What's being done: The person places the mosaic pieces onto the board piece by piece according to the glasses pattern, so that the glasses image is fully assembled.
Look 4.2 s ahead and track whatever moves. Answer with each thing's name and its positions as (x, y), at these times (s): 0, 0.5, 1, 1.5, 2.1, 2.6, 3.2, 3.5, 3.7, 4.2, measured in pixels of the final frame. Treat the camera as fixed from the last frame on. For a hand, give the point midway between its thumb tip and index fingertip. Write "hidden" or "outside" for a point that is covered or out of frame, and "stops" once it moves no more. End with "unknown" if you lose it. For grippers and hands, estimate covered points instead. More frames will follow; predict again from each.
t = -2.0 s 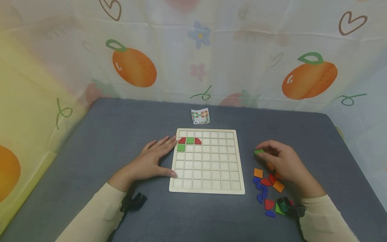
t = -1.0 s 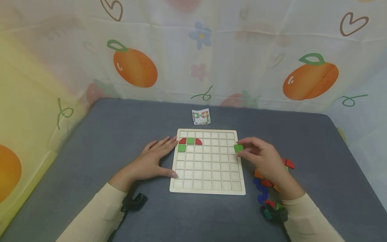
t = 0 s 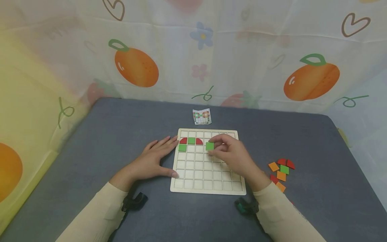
green square tile: (210, 146) (201, 148) stops
right hand: (205, 148) (197, 148) (195, 148) (196, 143) (209, 141) (235, 140) (265, 138) (276, 138) (279, 140) (276, 154)

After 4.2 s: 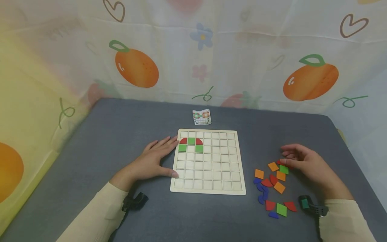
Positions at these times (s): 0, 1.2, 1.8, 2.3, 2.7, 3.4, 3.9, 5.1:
red quarter-circle tile: (280, 162) (276, 152) (247, 151) (211, 153) (192, 156) (181, 155) (180, 155) hidden
right hand: (276, 154) (271, 149) (241, 150) (207, 155) (188, 157) (178, 153) (177, 154) (177, 149)

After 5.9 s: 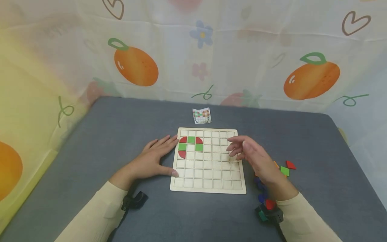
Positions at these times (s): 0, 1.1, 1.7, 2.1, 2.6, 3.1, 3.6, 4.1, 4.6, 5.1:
green square tile: (285, 171) (285, 171) (285, 171) (284, 169) (281, 167) (280, 165) (280, 165) (277, 158) (210, 155) (190, 155)
right hand: (230, 142) (278, 159) (277, 171) (278, 169) (277, 167) (275, 165) (275, 167) (273, 157) (208, 153) (188, 152)

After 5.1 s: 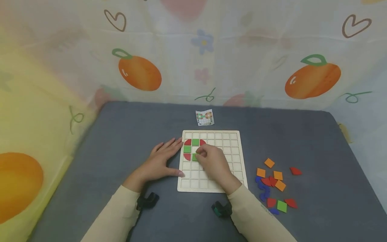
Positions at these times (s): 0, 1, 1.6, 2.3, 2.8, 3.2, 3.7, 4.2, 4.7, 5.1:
red quarter-circle tile: (296, 171) (296, 171) (295, 171) (295, 170) (297, 168) (286, 164) (258, 162) (225, 157) (207, 157) (203, 158)
right hand: (193, 154) (196, 148) (254, 144) (285, 167) (288, 168) (278, 163) (253, 161) (220, 158) (202, 156) (200, 156)

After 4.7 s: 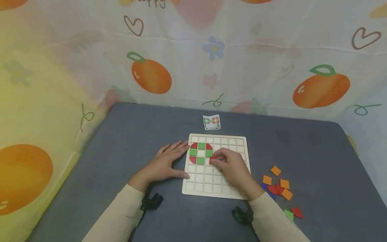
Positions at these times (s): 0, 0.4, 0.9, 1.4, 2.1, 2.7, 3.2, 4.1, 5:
green square tile: (289, 215) (289, 215) (289, 215) (289, 215) (289, 215) (289, 215) (289, 217) (288, 193) (293, 192)
right hand: (207, 159) (205, 159) (207, 156) (213, 155) (261, 151) (279, 163) (277, 190) (284, 188) (284, 189)

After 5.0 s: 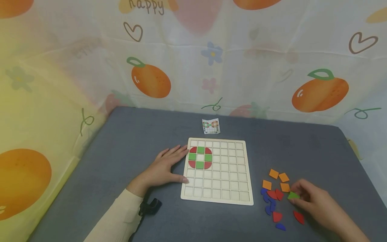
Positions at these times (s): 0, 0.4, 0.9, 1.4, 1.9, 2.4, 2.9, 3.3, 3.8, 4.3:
green square tile: (293, 196) (282, 184) (250, 173) (230, 165) (220, 159) (217, 158) stops
right hand: (284, 193) (273, 183) (246, 172) (227, 166) (215, 159) (212, 156) (215, 152) (227, 147) (256, 147) (277, 152)

